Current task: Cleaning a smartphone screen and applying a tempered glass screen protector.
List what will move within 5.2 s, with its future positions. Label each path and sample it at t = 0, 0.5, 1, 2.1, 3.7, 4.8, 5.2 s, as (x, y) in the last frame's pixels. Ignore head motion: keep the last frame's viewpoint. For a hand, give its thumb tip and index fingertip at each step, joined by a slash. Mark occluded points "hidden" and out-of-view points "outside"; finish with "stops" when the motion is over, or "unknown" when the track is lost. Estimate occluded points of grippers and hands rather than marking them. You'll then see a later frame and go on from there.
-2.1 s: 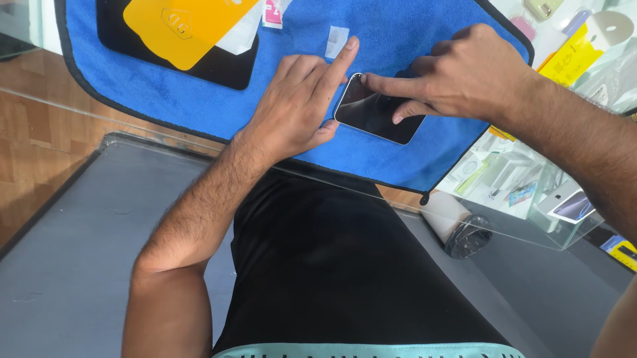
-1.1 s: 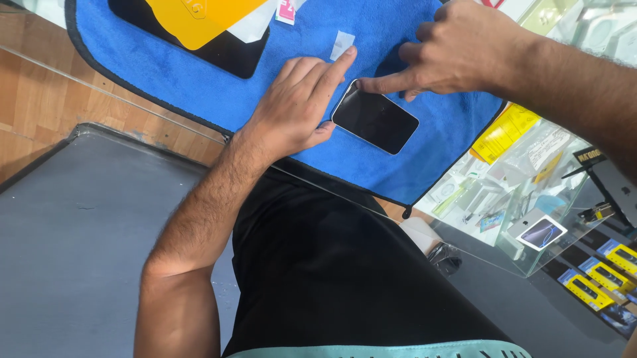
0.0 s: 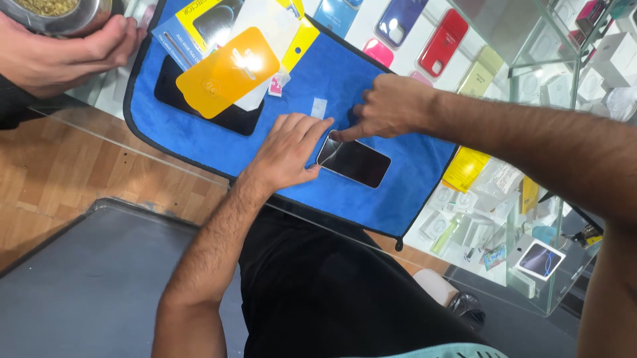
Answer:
left hand: (315, 163)/(332, 119) (318, 163)/(336, 124) (322, 166)/(335, 95) (320, 172)/(345, 104) (319, 165)/(344, 114) (318, 163)/(347, 123) (322, 161)/(343, 129)
right hand: (365, 126)/(342, 136) (365, 128)/(342, 134) (342, 131)/(343, 119) (335, 143)/(340, 120) (333, 152)/(349, 123) (375, 147)/(382, 170) (350, 168)/(355, 194)

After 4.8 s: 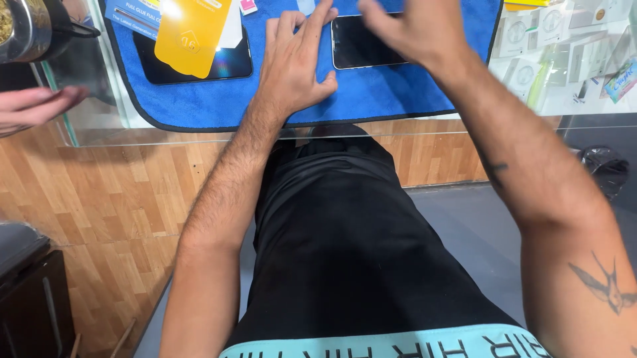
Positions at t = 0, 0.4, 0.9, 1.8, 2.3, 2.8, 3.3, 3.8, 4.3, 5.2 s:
left hand: (327, 73)/(330, 1) (331, 68)/(332, 13) (327, 67)/(327, 16) (314, 65)/outside (313, 62)/outside (312, 59)/outside (310, 58)/outside (331, 66)/outside (326, 61)/outside (325, 60)/(331, 6)
right hand: (382, 14)/(403, 38) (366, 58)/(384, 85) (357, 59)/(374, 86) (337, 59)/(352, 91) (334, 55)/(340, 93) (331, 53)/(331, 86) (338, 45)/(345, 81) (438, 35)/(432, 76) (361, 78)/(350, 61) (356, 82)/(339, 64)

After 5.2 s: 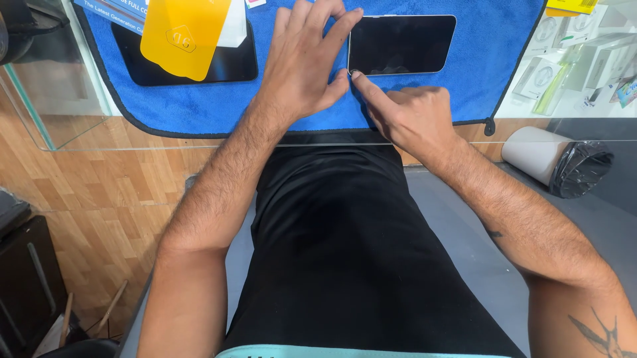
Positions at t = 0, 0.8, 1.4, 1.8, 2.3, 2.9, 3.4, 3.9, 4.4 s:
left hand: (342, 69)/(356, 13) (339, 71)/(358, 10) (342, 71)/(359, 7) (356, 58)/(363, 6) (387, 65)/(373, 0) (396, 66)/(362, 24) (405, 66)/(376, 10) (414, 63)/(376, 14) (418, 62)/(376, 16)
right hand: (374, 95)/(357, 74) (364, 97)/(354, 67) (400, 72)/(402, 47) (424, 70)/(469, 21) (434, 72)/(474, 7) (433, 66)/(486, 4) (429, 63)/outside stops

